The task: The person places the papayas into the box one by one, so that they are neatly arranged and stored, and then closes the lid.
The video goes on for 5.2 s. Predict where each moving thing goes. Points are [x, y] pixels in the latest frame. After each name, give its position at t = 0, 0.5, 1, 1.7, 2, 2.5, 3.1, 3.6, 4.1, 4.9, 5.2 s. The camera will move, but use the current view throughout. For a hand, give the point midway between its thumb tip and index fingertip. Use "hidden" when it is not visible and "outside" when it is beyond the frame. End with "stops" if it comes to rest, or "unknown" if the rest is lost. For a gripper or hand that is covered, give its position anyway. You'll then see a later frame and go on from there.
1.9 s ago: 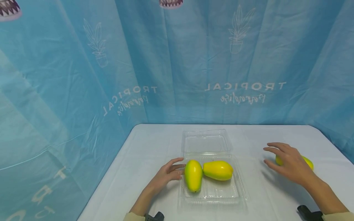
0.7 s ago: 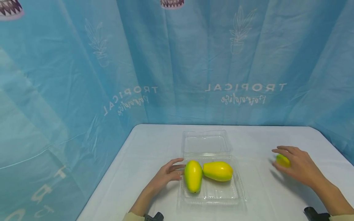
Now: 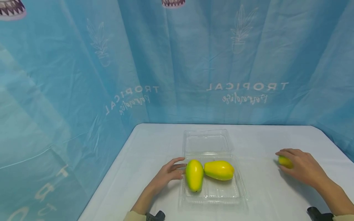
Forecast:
yellow-green papaya: [293, 163] [293, 163] [293, 163] [293, 163] [291, 162] [290, 162] [288, 163] [286, 163] [283, 162] [277, 163] [276, 164]
right hand: [273, 160] [274, 160] [273, 160] [273, 160] [272, 160] [270, 160] [269, 160] [266, 160] [263, 160] [258, 162] [257, 163]

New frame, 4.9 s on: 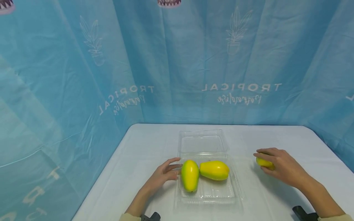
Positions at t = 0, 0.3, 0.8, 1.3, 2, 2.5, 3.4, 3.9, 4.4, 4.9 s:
yellow-green papaya: [271, 163] [270, 163] [268, 164] [267, 165] [264, 165] [262, 164] [259, 164] [256, 164] [253, 164] [249, 167]
right hand: [253, 162] [252, 162] [250, 163] [249, 164] [245, 165] [244, 163] [240, 163] [238, 163] [235, 164] [230, 166]

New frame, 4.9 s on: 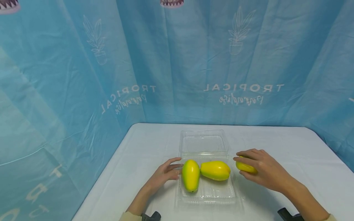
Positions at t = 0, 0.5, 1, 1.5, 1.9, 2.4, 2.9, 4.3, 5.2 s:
yellow-green papaya: [251, 166] [249, 168] [247, 168] [245, 168] [244, 168] [241, 168] [234, 170] [221, 179] [219, 184]
right hand: [232, 166] [230, 167] [229, 166] [226, 166] [225, 167] [222, 168] [216, 169] [202, 180] [198, 185]

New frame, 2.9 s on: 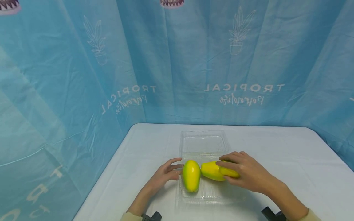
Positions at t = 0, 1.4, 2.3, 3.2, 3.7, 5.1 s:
yellow-green papaya: [234, 171] [221, 179] [219, 185] [219, 186] stops
right hand: [216, 170] [202, 181] [199, 186] [199, 185] [200, 185] [220, 169]

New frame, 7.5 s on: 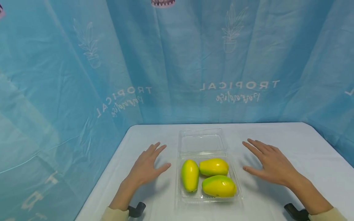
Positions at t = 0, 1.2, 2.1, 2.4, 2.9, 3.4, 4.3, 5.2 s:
left hand: [164, 154] [172, 150] [175, 150] [175, 149] [175, 148] [175, 147] [175, 151] [172, 156]
right hand: [239, 155] [234, 150] [224, 150] [224, 150] [223, 150] [224, 148] [225, 152] [228, 157]

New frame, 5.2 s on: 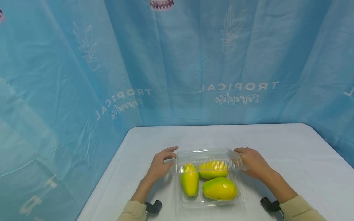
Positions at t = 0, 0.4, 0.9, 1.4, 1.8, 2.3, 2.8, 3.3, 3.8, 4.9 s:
left hand: [171, 158] [174, 160] [174, 164] [174, 166] [175, 168] [175, 170] [176, 175] [177, 178] stops
right hand: [228, 158] [228, 158] [226, 157] [228, 160] [229, 164] [230, 167] [233, 168] [234, 173] stops

